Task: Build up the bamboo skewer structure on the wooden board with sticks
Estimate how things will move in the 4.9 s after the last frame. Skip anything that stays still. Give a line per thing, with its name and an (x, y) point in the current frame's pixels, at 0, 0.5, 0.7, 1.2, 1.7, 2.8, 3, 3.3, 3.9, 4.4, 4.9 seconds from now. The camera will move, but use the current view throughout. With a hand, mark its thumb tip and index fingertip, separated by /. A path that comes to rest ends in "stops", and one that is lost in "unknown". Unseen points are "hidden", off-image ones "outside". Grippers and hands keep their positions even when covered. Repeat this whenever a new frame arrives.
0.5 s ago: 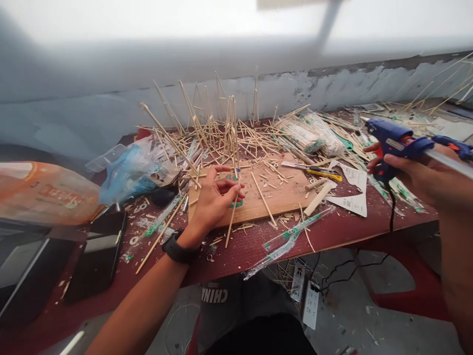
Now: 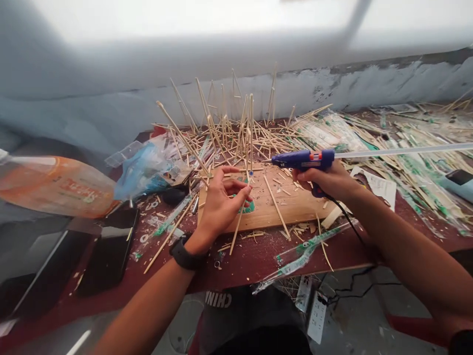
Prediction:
blue hot glue gun: (309, 161) (298, 182) (297, 180) (293, 182) (293, 184) (384, 172) (377, 177) (367, 184) stops
long bamboo stick: (238, 223) (243, 226) (243, 224) (242, 225) (243, 225) (243, 227) (242, 228) (242, 225) (239, 223) (245, 218) (249, 214)
long bamboo stick: (277, 207) (277, 207) (277, 207) (277, 207) (277, 207) (277, 207) (277, 207) (277, 207) (281, 204) (282, 193) (278, 202)
right hand: (296, 179)/(298, 179) (286, 191)/(294, 195) (285, 190)/(296, 197) (284, 192)/(297, 198) (283, 193)/(296, 198) (372, 181)/(389, 179) unknown

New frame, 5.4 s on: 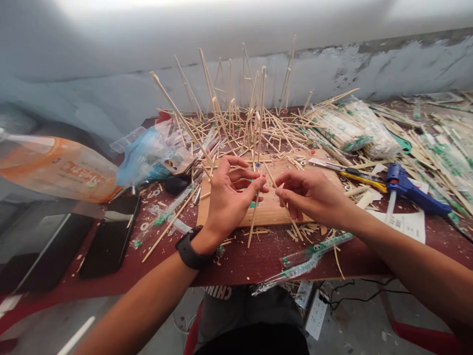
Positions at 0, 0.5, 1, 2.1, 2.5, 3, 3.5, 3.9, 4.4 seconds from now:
long bamboo stick: (254, 212) (255, 213) (255, 214) (258, 214) (258, 213) (261, 213) (264, 214) stops
long bamboo stick: (284, 201) (283, 203) (282, 204) (288, 209) stops
left hand: (270, 179)/(246, 169) (270, 180)/(247, 169) (273, 182)/(248, 168) (285, 184)/(252, 170) (285, 184)/(256, 172) (277, 186)/(255, 170) (285, 186)/(252, 170) (282, 184)/(252, 170) (280, 184)/(251, 170)
right hand: (272, 192)/(273, 196) (271, 194)/(273, 197) (271, 192)/(270, 191) (273, 183)/(277, 194) (271, 184)/(276, 194) (272, 181)/(276, 188) (274, 181)/(273, 176) stops

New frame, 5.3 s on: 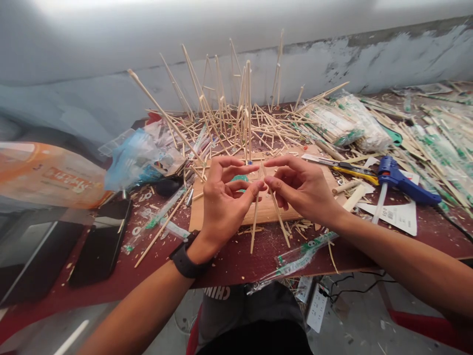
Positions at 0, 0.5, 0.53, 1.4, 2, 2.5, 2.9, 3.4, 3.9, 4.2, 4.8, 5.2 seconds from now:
long bamboo stick: (256, 212) (255, 212) (255, 212) (256, 212) (257, 212) (257, 212) (257, 212) (257, 212) (257, 212) (257, 213) (259, 208) (258, 202)

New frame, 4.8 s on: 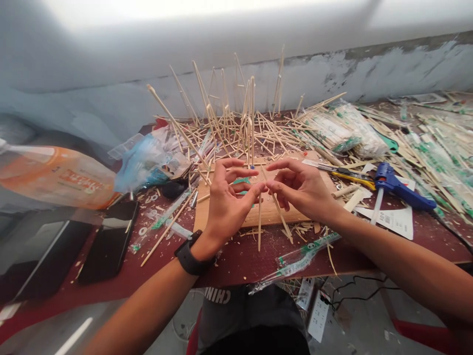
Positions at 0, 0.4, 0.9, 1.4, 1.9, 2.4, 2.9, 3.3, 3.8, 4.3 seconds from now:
blue hot glue gun: (392, 182) (392, 182) (392, 182) (392, 182) (392, 182) (392, 182) (394, 185) (395, 170) stops
long bamboo stick: (260, 211) (260, 206) (265, 199) stops
long bamboo stick: (278, 206) (281, 205) (283, 201) (281, 196) stops
left hand: (269, 185)/(242, 168) (267, 188)/(246, 170) (274, 204)/(267, 183) (269, 239)/(275, 204) (271, 235)/(280, 204) (272, 221)/(274, 197) (272, 212)/(272, 195) (270, 210)/(271, 202) (283, 235)/(275, 230) (273, 220)/(274, 222)
right hand: (264, 183)/(266, 172) (268, 176)/(272, 171) (276, 174)/(277, 173) (298, 179)/(299, 183) (315, 211)/(318, 221) (351, 209)/(345, 209) (390, 197)/(390, 184) (384, 176)/(374, 173) (302, 225)/(300, 224) (317, 200)/(316, 203)

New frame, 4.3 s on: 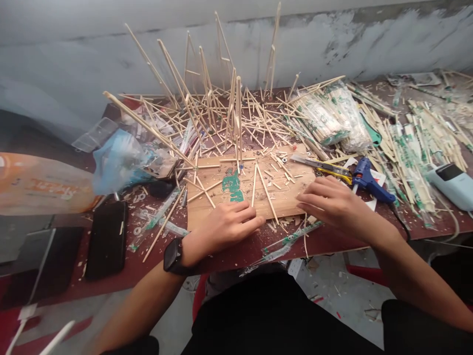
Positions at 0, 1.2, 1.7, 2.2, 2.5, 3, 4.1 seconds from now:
short bamboo stick: hidden hidden (292, 162) (261, 203) (261, 203) (257, 193) (296, 202)
left hand: (259, 223)/(260, 222) (258, 224)/(264, 219) (252, 211)/(253, 205) (251, 205)/(256, 200) (251, 205)/(254, 198) (245, 200)/(250, 195) (284, 198)/(293, 188)
right hand: (298, 204)/(298, 205) (286, 183)/(288, 187) (295, 167)/(294, 171) (275, 204)/(271, 207) (272, 205)/(274, 205) (318, 192)/(315, 193) (377, 156)/(361, 176)

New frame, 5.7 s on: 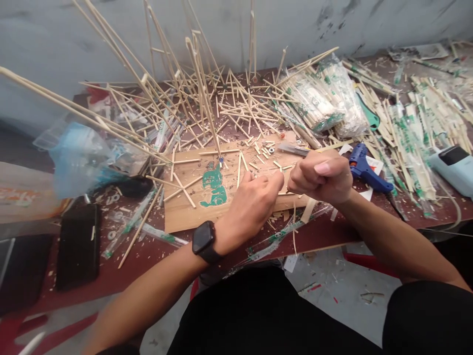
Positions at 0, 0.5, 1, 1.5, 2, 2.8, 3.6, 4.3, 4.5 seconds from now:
short bamboo stick: (285, 194) (282, 194) (282, 194) (286, 195) (257, 177) (261, 184) (264, 192) (240, 203) (218, 200)
tan pen: (291, 189) (290, 189) (306, 175) (323, 161) (293, 139) (293, 139) (293, 139) (300, 116) (303, 119)
left hand: (270, 189)/(276, 193) (270, 189)/(277, 193) (269, 188)/(277, 194) (271, 188)/(276, 193) (241, 179)/(247, 184) (255, 185)/(256, 184) (255, 193)/(256, 203) (230, 206)/(234, 205) (211, 203)/(215, 205)
right hand: (313, 170)/(329, 179) (306, 174)/(324, 186) (299, 181)/(321, 193) (341, 149)/(345, 171) (268, 179)/(271, 175) (267, 181)/(277, 192) (268, 190)/(279, 197) (287, 122)/(290, 126) (300, 106)/(302, 103)

